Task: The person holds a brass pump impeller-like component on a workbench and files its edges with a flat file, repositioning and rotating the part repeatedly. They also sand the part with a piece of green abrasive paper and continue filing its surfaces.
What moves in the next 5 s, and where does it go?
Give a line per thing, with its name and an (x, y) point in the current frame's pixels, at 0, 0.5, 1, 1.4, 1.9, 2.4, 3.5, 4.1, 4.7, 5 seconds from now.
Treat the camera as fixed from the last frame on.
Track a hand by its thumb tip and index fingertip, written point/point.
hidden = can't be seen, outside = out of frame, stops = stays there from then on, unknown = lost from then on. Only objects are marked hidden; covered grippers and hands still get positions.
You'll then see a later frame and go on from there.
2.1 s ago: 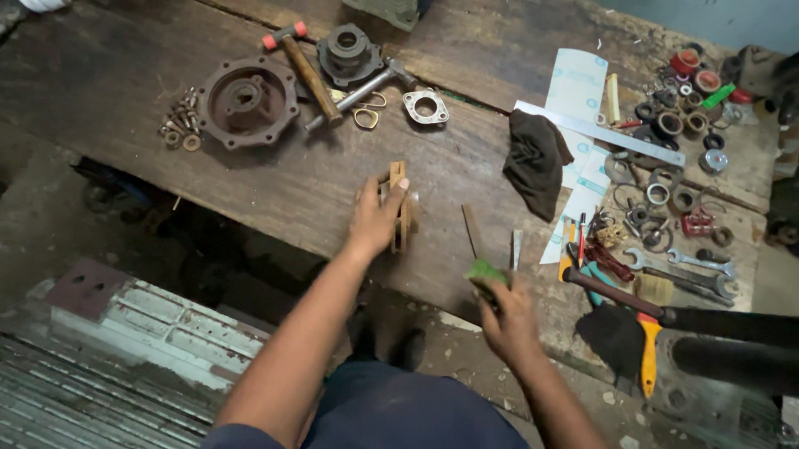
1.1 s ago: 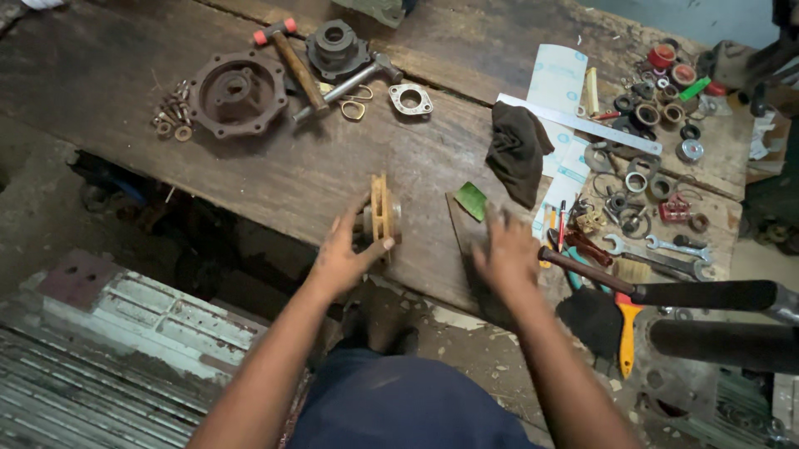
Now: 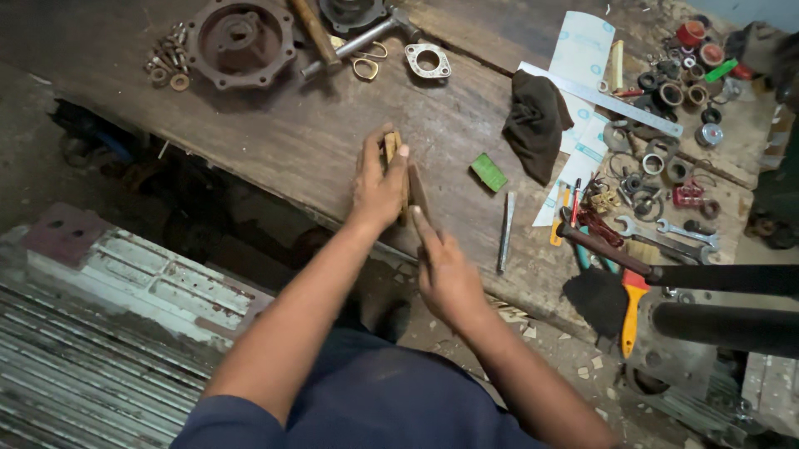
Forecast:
brass pump impeller: (395, 172) (398, 177) (398, 176) (400, 184) (406, 189) (401, 186) stops
flat metal file: (421, 212) (425, 233) (462, 248) (434, 233) (430, 227) (422, 226) (421, 233) (417, 234) (425, 234) (422, 241)
left hand: (403, 151)/(386, 127) (407, 157)/(387, 129) (404, 155)/(389, 128) (406, 170)/(390, 135) (417, 181)/(398, 141) (406, 178)/(396, 141) (408, 190)/(397, 148) (404, 196)/(398, 152) (406, 187)/(400, 146) (405, 186)/(397, 146)
right hand: (427, 261)/(422, 216) (421, 252)/(411, 213) (454, 268)/(469, 226) (432, 265)/(437, 218) (429, 266)/(432, 213) (422, 269)/(425, 210) (420, 277)/(424, 218) (412, 269)/(421, 213) (424, 284)/(432, 231) (418, 284)/(421, 246)

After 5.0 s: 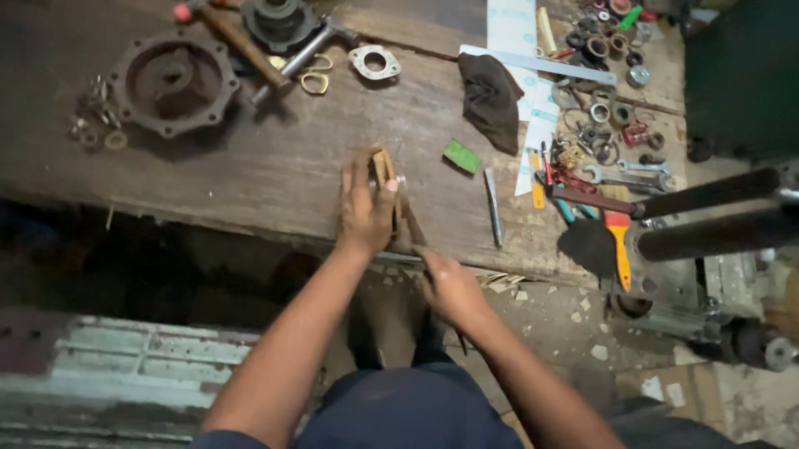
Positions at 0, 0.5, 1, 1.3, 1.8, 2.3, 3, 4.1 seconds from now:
brass pump impeller: (387, 191) (389, 191) (389, 190) (389, 190) (389, 191) (388, 179) (386, 172) (372, 159)
flat metal file: (416, 233) (419, 210) (417, 206) (417, 224) (436, 234) (415, 198) (411, 231) (401, 174)
left hand: (394, 184)/(372, 147) (396, 184)/(374, 147) (396, 184)/(376, 147) (395, 182)/(375, 147) (398, 181)/(376, 145) (394, 160)/(373, 132) (390, 147)/(371, 122) (380, 150)/(347, 123)
right hand: (423, 276)/(416, 239) (419, 253)/(418, 202) (416, 254)/(416, 204) (415, 252)/(416, 201) (442, 263)/(439, 219) (418, 247)/(417, 199) (416, 247)/(418, 217) (414, 222)/(407, 178)

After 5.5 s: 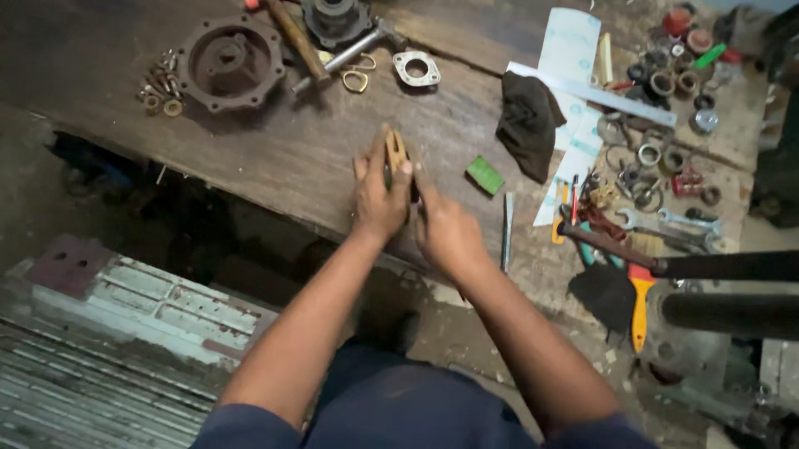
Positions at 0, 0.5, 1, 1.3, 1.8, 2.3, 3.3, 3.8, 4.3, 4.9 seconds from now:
brass pump impeller: (398, 166) (396, 164) (400, 159) (410, 156) (417, 159) (409, 160) stops
flat metal file: (418, 185) (425, 254) (422, 205) (428, 185) (434, 182) (426, 183) (420, 175) (419, 205) (420, 188) (436, 246)
left hand: (406, 165)/(381, 130) (402, 158)/(380, 123) (408, 150)/(385, 120) (422, 133)/(397, 112) (432, 143)/(409, 117) (421, 135)/(399, 114) (413, 158)/(395, 124) (413, 152)/(397, 120) (414, 151)/(396, 119) (417, 143)/(399, 114)
right hand: (419, 224)/(420, 177) (435, 278)/(429, 225) (424, 244)/(425, 200) (426, 228)/(431, 180) (429, 224)/(435, 178) (424, 226)/(429, 182) (418, 232)/(427, 187) (414, 238)/(422, 185) (414, 245)/(424, 191) (428, 275)/(443, 240)

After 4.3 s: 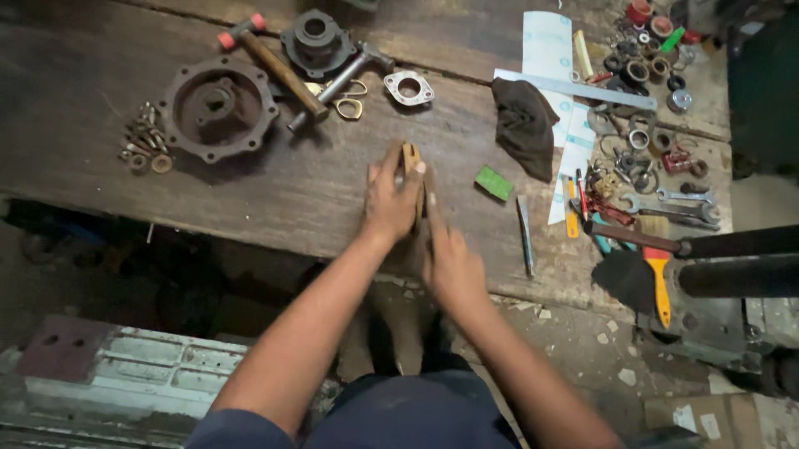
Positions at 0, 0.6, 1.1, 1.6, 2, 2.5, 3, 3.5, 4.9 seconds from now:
flat metal file: (432, 205) (460, 259) (438, 221) (443, 191) (472, 232) (434, 185) (435, 206) (434, 196) (467, 138)
left hand: (423, 169)/(398, 140) (423, 160)/(399, 134) (422, 174)/(396, 143) (422, 180)/(395, 150) (423, 179)/(397, 151) (423, 157)/(396, 139) (419, 148)/(395, 133) (421, 161)/(396, 141) (415, 152)/(392, 134)
right hand: (435, 261)/(438, 207) (457, 290)/(466, 253) (439, 222)/(447, 210) (442, 224)/(445, 226) (472, 248)/(473, 257) (439, 219)/(450, 214) (434, 211)/(445, 193) (437, 217)/(441, 210) (465, 161)/(463, 170)

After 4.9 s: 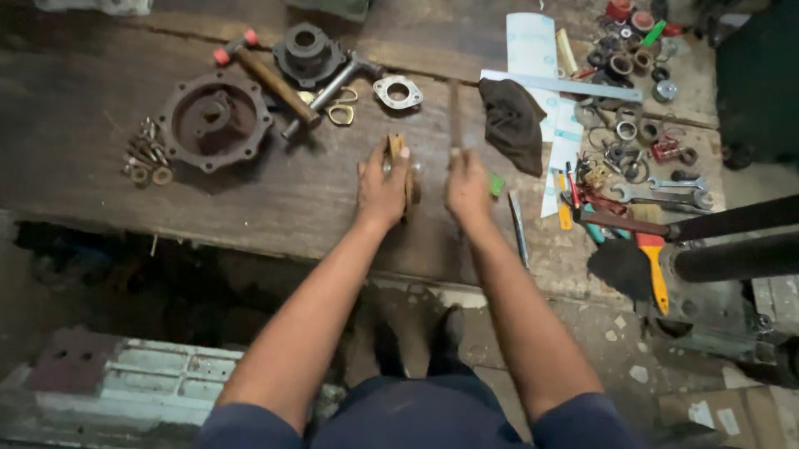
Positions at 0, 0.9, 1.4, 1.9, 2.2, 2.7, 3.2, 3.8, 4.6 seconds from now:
brass pump impeller: (401, 173) (403, 174) (400, 171) (403, 174) (402, 178) (404, 179) (406, 180) (385, 180) (391, 189)
flat metal file: (456, 137) (429, 211) (420, 182) (427, 185) (428, 206) (434, 231) (466, 231) (444, 202) (444, 233)
left hand: (405, 153)/(383, 137) (415, 164)/(388, 144) (411, 157)/(388, 141) (414, 167)/(388, 146) (412, 172)/(385, 150) (416, 173)/(387, 145) (415, 180)/(385, 154) (388, 154)/(344, 149) (400, 176)/(359, 157)
right hand: (455, 160)/(454, 169) (432, 226)/(429, 192) (428, 217)/(426, 183) (433, 219)/(430, 191) (435, 240)/(430, 210) (437, 237)/(430, 204) (476, 258)/(471, 232) (457, 234)/(447, 203) (449, 239)/(432, 209)

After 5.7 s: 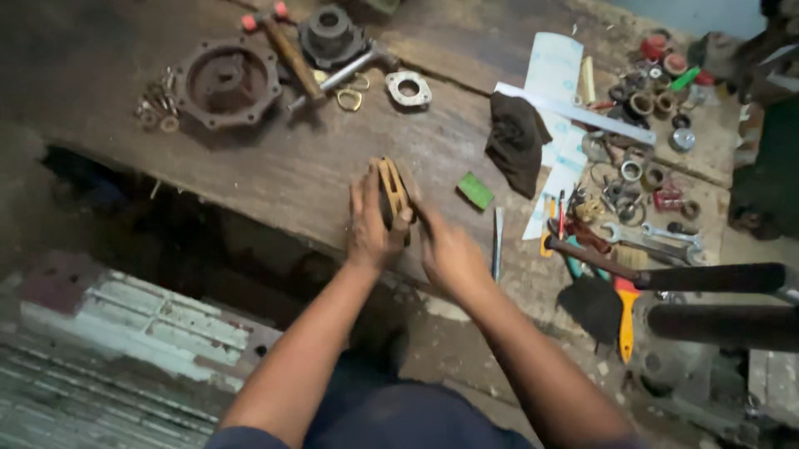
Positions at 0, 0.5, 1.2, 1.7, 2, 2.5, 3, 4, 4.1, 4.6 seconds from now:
brass pump impeller: (393, 198) (386, 185) (395, 163) (393, 164) (395, 166) (396, 169) (389, 172) (403, 192) (401, 193) (384, 183)
flat metal file: (417, 210) (426, 240) (419, 210) (409, 190) (411, 175) (412, 183) (406, 217) (420, 249) (424, 196) (407, 263)
left hand: (410, 211)/(371, 164) (398, 181)/(367, 148) (406, 158)/(376, 131) (404, 161)/(385, 138) (406, 159)/(385, 135) (408, 167)/(387, 139) (402, 184)/(384, 148) (418, 222)/(396, 164) (414, 224)/(395, 168) (393, 210)/(378, 159)
right hand: (423, 236)/(422, 207) (428, 265)/(425, 234) (420, 244)/(423, 210) (411, 231)/(413, 190) (413, 223)/(413, 181) (411, 218)/(414, 183) (406, 231)/(406, 191) (417, 248)/(422, 212) (421, 226)/(424, 203) (407, 286)/(409, 252)

